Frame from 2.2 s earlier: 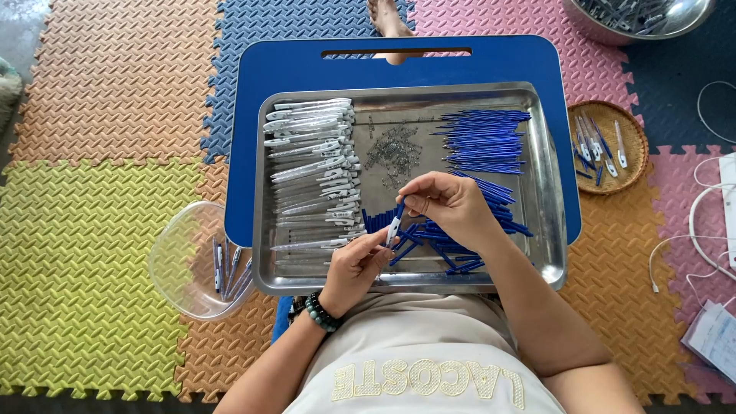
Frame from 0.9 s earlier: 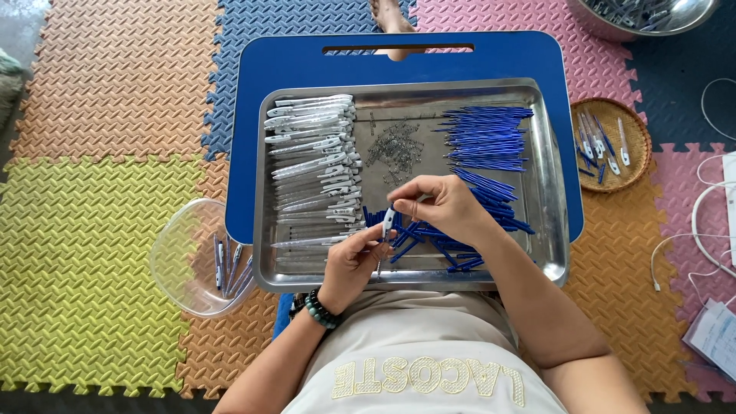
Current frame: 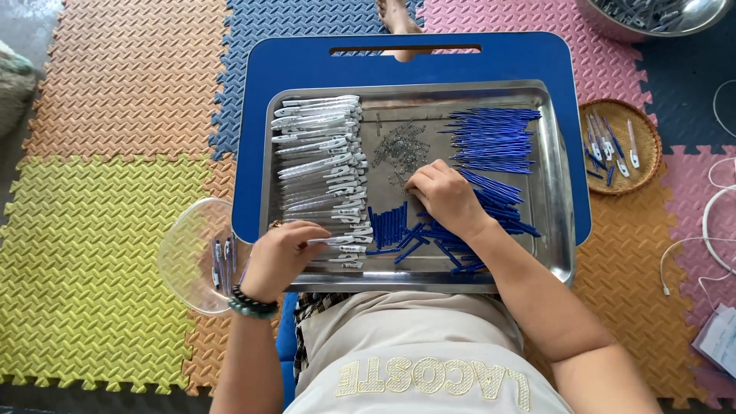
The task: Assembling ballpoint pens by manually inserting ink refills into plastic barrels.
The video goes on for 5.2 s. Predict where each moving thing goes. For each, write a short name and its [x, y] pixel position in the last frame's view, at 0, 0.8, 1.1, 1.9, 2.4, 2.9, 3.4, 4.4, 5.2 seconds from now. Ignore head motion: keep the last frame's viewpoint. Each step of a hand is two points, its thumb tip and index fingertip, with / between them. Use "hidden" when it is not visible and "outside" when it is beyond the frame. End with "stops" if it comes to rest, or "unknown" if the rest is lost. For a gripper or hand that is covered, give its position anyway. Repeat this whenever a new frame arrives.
clear pen barrel with white clip: [327, 240] [393, 231] [393, 234] [391, 220] [399, 210] [404, 217] [401, 216] [413, 224] [401, 219]
short blue pen plunger: hidden hidden hidden hidden hidden hidden hidden [436, 199] [414, 184]
thin blue ink refill: hidden hidden hidden hidden [480, 166] [444, 163] hidden hidden hidden
left hand: [323, 243]/[330, 238] [388, 233]/[396, 218] [389, 235]/[396, 220] [392, 232]/[391, 204] [399, 220]/[399, 194] [402, 227]/[406, 201] [399, 226]/[403, 201] [406, 238]/[411, 212] [399, 229]/[402, 202]
right hand: [407, 187]/[410, 187] [398, 196]/[397, 189] [402, 200]/[400, 194] [500, 191]/[499, 187] [498, 158]/[497, 153] [454, 149]/[451, 129] [459, 201]/[459, 198] [448, 194]/[446, 194] [418, 170]/[419, 167]

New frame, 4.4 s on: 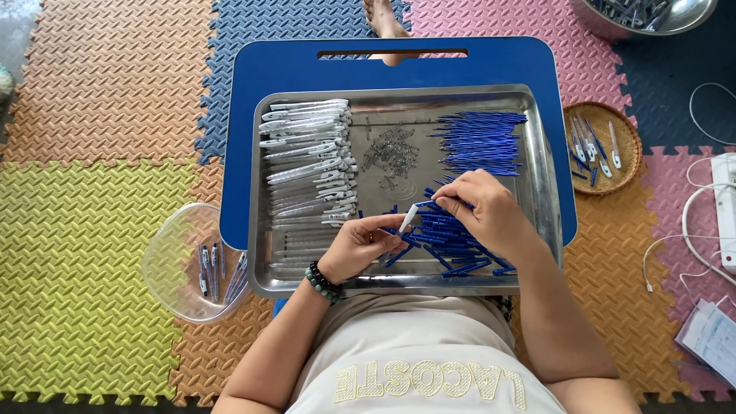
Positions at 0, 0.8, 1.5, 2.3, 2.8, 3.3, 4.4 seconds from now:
clear pen barrel with white clip: [404, 228] [392, 223] [390, 222] [155, 236] [213, 260] stops
clear pen barrel with white clip: hidden hidden hidden hidden hidden [350, 191] [387, 198]
short blue pen plunger: [427, 204] [405, 188] [400, 187] [151, 214] hidden hidden hidden
left hand: [396, 242]/[402, 216] [390, 233]/[392, 206] [386, 229]/[390, 205] [154, 248]/[134, 232] [316, 227]/[320, 217] [346, 200]/[350, 185] [381, 208]/[385, 194]
right hand: [439, 199]/[437, 198] [409, 174]/[410, 172] [403, 184]/[401, 186] [393, 183]/[387, 178] [400, 175]/[392, 171] [409, 169]/[398, 163] [409, 162]/[403, 161]

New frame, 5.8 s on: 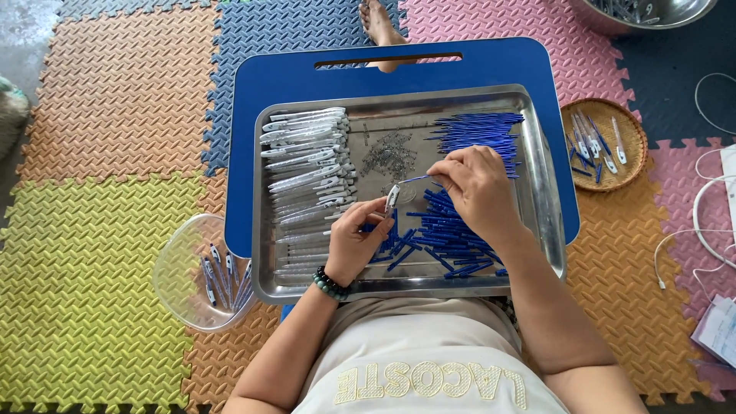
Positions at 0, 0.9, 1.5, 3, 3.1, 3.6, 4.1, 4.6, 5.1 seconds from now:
clear pen barrel with white clip: [388, 207] [381, 203] [385, 207] [387, 204] [388, 203] [395, 197] [396, 200] [397, 202] [160, 226]
short blue pen plunger: hidden hidden [405, 186] [403, 180] [402, 181] [413, 171] [414, 177] [280, 186] [159, 193]
left hand: [390, 219]/[386, 196] [386, 213]/[379, 189] [389, 215]/[384, 196] [387, 215]/[383, 201] [387, 215]/[384, 201] [384, 214]/[388, 202] [384, 215]/[387, 205] [383, 216]/[389, 206] [163, 245]/[158, 237]
right hand: [434, 172]/[433, 172] [416, 200]/[423, 193] [412, 181]/[410, 181] [407, 167]/[409, 171] [402, 172]/[403, 174] [417, 163]/[412, 163] [416, 171]/[415, 176] [420, 170]/[424, 188] [395, 198]/[383, 193]

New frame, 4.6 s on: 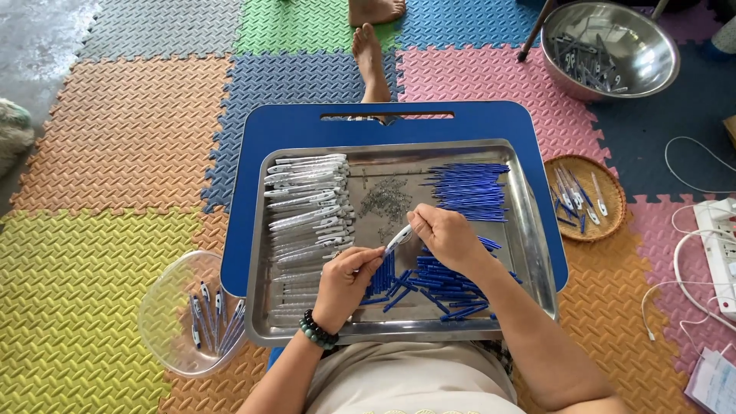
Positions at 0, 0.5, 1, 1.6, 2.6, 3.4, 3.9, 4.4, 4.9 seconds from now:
clear pen barrel with white clip: [391, 245] [153, 261] hidden hidden hidden hidden hidden hidden hidden
clear pen barrel with white clip: hidden hidden hidden [311, 256] [372, 249] [378, 250] [383, 254] [390, 260] [366, 250]
short blue pen plunger: [279, 225] [157, 228] hidden hidden hidden hidden hidden hidden hidden
thin blue ink refill: hidden hidden hidden hidden hidden [466, 221] [434, 225] [426, 223] [366, 270]
left hand: [377, 258]/[383, 248] [154, 280]/[150, 272] [275, 247]/[280, 240] [310, 268]/[307, 254] [380, 264]/[376, 251] [377, 256]/[379, 232] [380, 265]/[385, 241] [386, 273]/[392, 249] [365, 252]/[365, 229]
right hand: [413, 215]/[416, 232] [388, 241]/[377, 235] [401, 230]/[398, 227] [408, 237]/[402, 230] [388, 236]/[387, 229] [479, 226]/[479, 221] [452, 225]/[450, 224] [444, 209]/[449, 198] [399, 288]/[402, 275]

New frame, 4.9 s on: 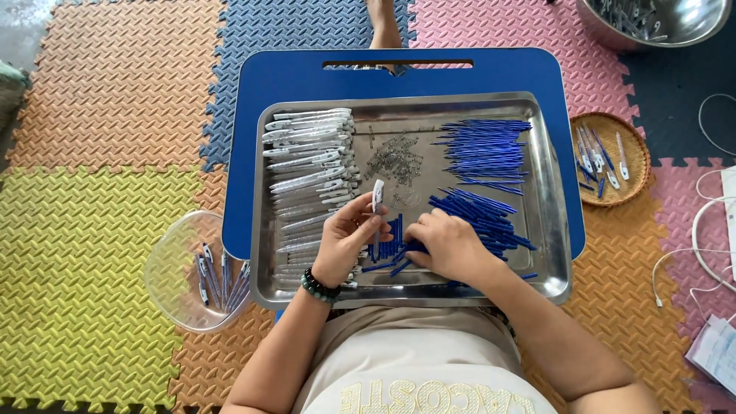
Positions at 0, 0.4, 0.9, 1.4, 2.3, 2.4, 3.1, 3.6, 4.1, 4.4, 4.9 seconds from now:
clear pen barrel with white clip: [376, 215] [392, 222] [397, 226] [395, 226] [393, 223] [392, 223] [394, 226] [360, 213] [203, 268] hidden hidden
clear pen barrel with white clip: hidden hidden hidden hidden hidden hidden hidden hidden hidden [327, 240] [374, 217]
short blue pen plunger: hidden [423, 195] [422, 188] [412, 191] [408, 191] [407, 192] [410, 200] hidden hidden hidden hidden
left hand: [375, 218]/[376, 193] [390, 231]/[392, 205] [395, 237]/[399, 212] [395, 235]/[398, 209] [393, 233]/[396, 207] [393, 233]/[395, 207] [395, 236]/[397, 212] [360, 232]/[363, 210] [185, 254]/[175, 238] [318, 245]/[324, 236] [373, 230]/[376, 214]
right hand: [409, 255]/[413, 241] [422, 197]/[417, 194] [419, 196]/[422, 171] [419, 177]/[414, 175] [416, 178]/[409, 179] [412, 182]/[407, 185] [413, 191]/[410, 203] [417, 185]/[410, 175] [408, 198]/[416, 199] [416, 199]/[409, 192] [411, 187]/[412, 174]

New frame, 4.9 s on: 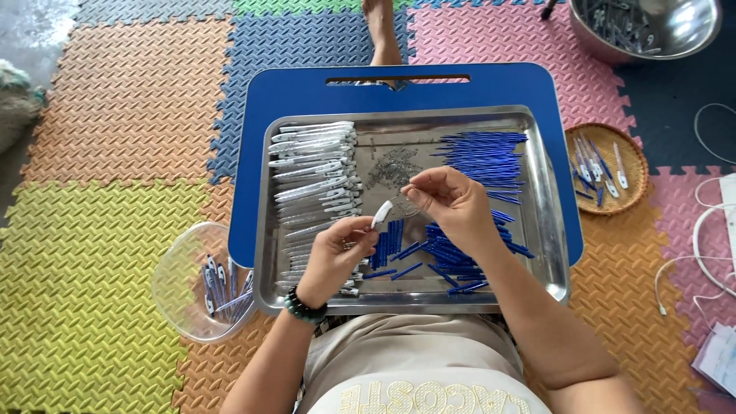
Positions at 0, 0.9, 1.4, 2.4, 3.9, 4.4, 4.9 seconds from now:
clear pen barrel with white clip: [375, 224] [382, 217] [369, 210] [375, 215] [395, 227] [380, 220] [385, 223]
thin blue ink refill: hidden hidden hidden [487, 199] [421, 198] hidden hidden
left hand: [374, 237]/[377, 221] [385, 226]/[385, 212] [372, 218]/[372, 206] [376, 222]/[377, 210] [392, 241]/[395, 224] [378, 230]/[381, 217] [384, 233]/[387, 219]
right hand: [409, 194]/[411, 181] [412, 204]/[408, 201] [399, 239]/[401, 243] [498, 203]/[500, 199] [426, 186]/[422, 184] [409, 229]/[411, 230] [433, 192]/[429, 189]

